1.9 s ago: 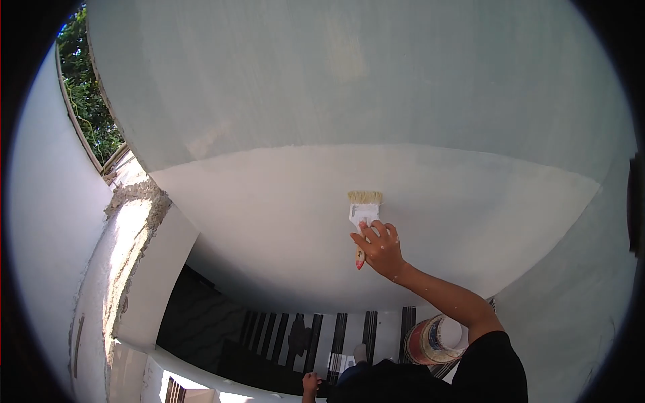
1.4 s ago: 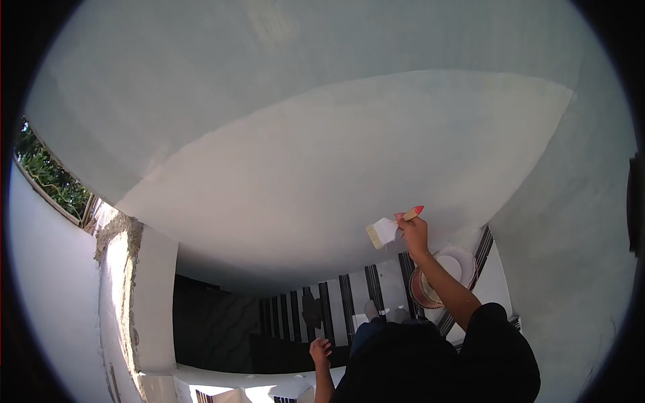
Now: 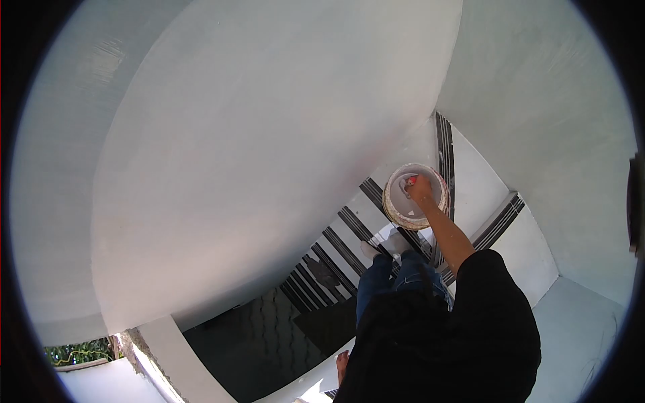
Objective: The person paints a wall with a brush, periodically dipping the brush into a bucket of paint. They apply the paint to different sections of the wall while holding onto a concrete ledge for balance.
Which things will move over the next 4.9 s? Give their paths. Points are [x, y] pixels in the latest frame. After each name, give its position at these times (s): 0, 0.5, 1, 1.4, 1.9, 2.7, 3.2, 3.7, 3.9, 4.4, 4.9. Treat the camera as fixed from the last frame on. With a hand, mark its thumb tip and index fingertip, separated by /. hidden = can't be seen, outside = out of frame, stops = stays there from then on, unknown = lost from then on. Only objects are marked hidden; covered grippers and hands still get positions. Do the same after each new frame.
paintbrush with red-tipped wooden handle: [406, 185] [405, 185] [415, 190] [420, 187] [425, 188] [442, 188] [419, 173] [283, 196] [234, 219] [154, 289] [59, 343]
left hand: [345, 348]/[347, 346] [331, 331]/[332, 331] [344, 336]/[344, 334] [345, 336]/[343, 332] [347, 331]/[348, 329] [343, 319]/[345, 316] [326, 340]/[327, 337] [263, 383]/[262, 382] outside outside outside
right hand: [405, 188]/[412, 182] [404, 189]/[409, 183] [419, 193]/[419, 189] [422, 193]/[420, 189] [424, 189]/[425, 184] [446, 188]/[446, 180] [428, 173]/[422, 174] [290, 193]/[281, 196] [237, 216]/[229, 219] [149, 284]/[149, 288] unknown

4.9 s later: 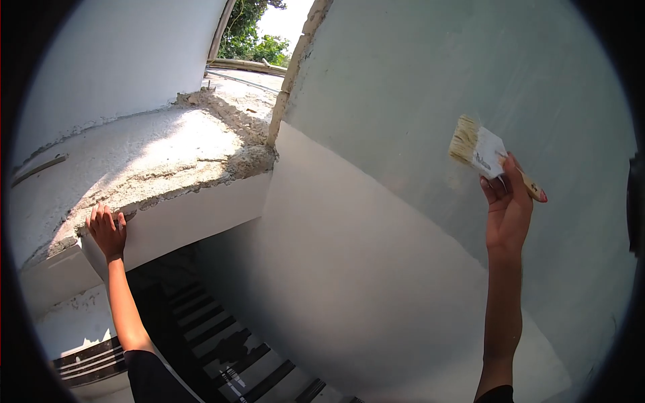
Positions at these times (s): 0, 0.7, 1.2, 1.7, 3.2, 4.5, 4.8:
paintbrush with red-tipped wooden handle: [496, 159] [430, 32] [429, 34] [400, 87] [392, 75] [404, 46] [388, 23]
right hand: [511, 163]/[501, 154] [426, 31]/[426, 26] [424, 31]/[425, 27] [398, 81]/[400, 76] [389, 79]/[389, 75] [402, 43]/[403, 38] [385, 24]/[385, 21]

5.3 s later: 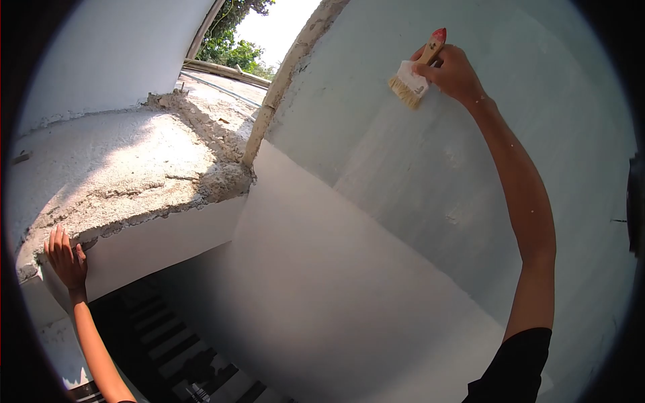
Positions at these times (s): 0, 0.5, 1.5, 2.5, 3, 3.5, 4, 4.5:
paintbrush with red-tipped wooden handle: [418, 71] [415, 116] [491, 10] [514, 24] [413, 218] [478, 107] [536, 15] [510, 20]
right hand: [419, 65]/[417, 57] [409, 135]/[410, 131] [495, 21]/[492, 15] [513, 24]/[511, 18] [413, 225]/[414, 215] [482, 107]/[478, 100] [540, 14]/[541, 14] [513, 23]/[510, 14]

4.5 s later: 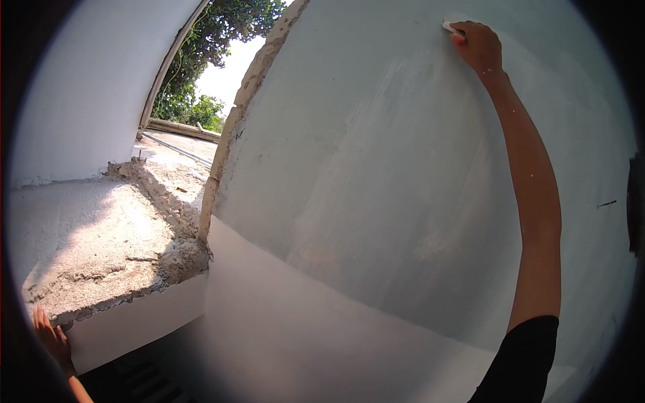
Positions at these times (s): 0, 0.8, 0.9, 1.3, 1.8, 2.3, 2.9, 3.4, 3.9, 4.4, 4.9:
paintbrush with red-tipped wooden handle: [453, 30] [447, 118] [429, 170] [344, 331] [461, 81] [360, 246] [384, 173] [443, 48] [381, 245] [475, 18] [438, 32]
right hand: [456, 33]/[452, 23] [450, 125]/[447, 113] [429, 183]/[421, 167] [353, 334]/[351, 328] [461, 82]/[457, 70] [362, 265]/[358, 262] [387, 172]/[384, 162] [446, 57]/[443, 47] [383, 250]/[377, 245] [476, 14]/[470, 7] [444, 38]/[437, 31]

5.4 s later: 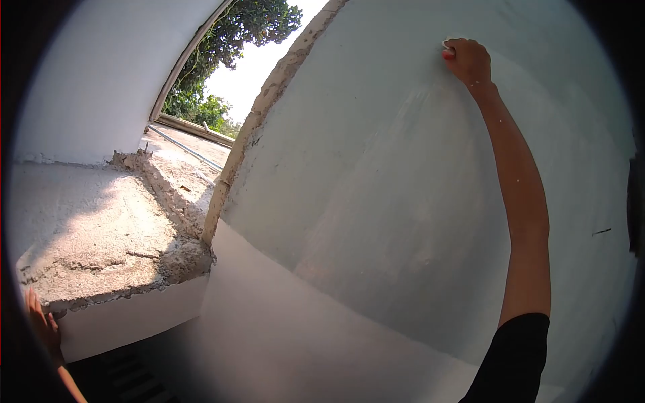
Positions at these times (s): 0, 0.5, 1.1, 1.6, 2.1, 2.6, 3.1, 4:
paintbrush with red-tipped wooden handle: [446, 47] [392, 109] [410, 85] [383, 117] [395, 120] [272, 326] [438, 96] [326, 337]
right hand: [448, 50]/[447, 46] [402, 110]/[399, 109] [416, 91]/[417, 88] [391, 116]/[391, 114] [399, 129]/[394, 117] [287, 329]/[291, 329] [438, 97]/[434, 89] [330, 340]/[328, 339]

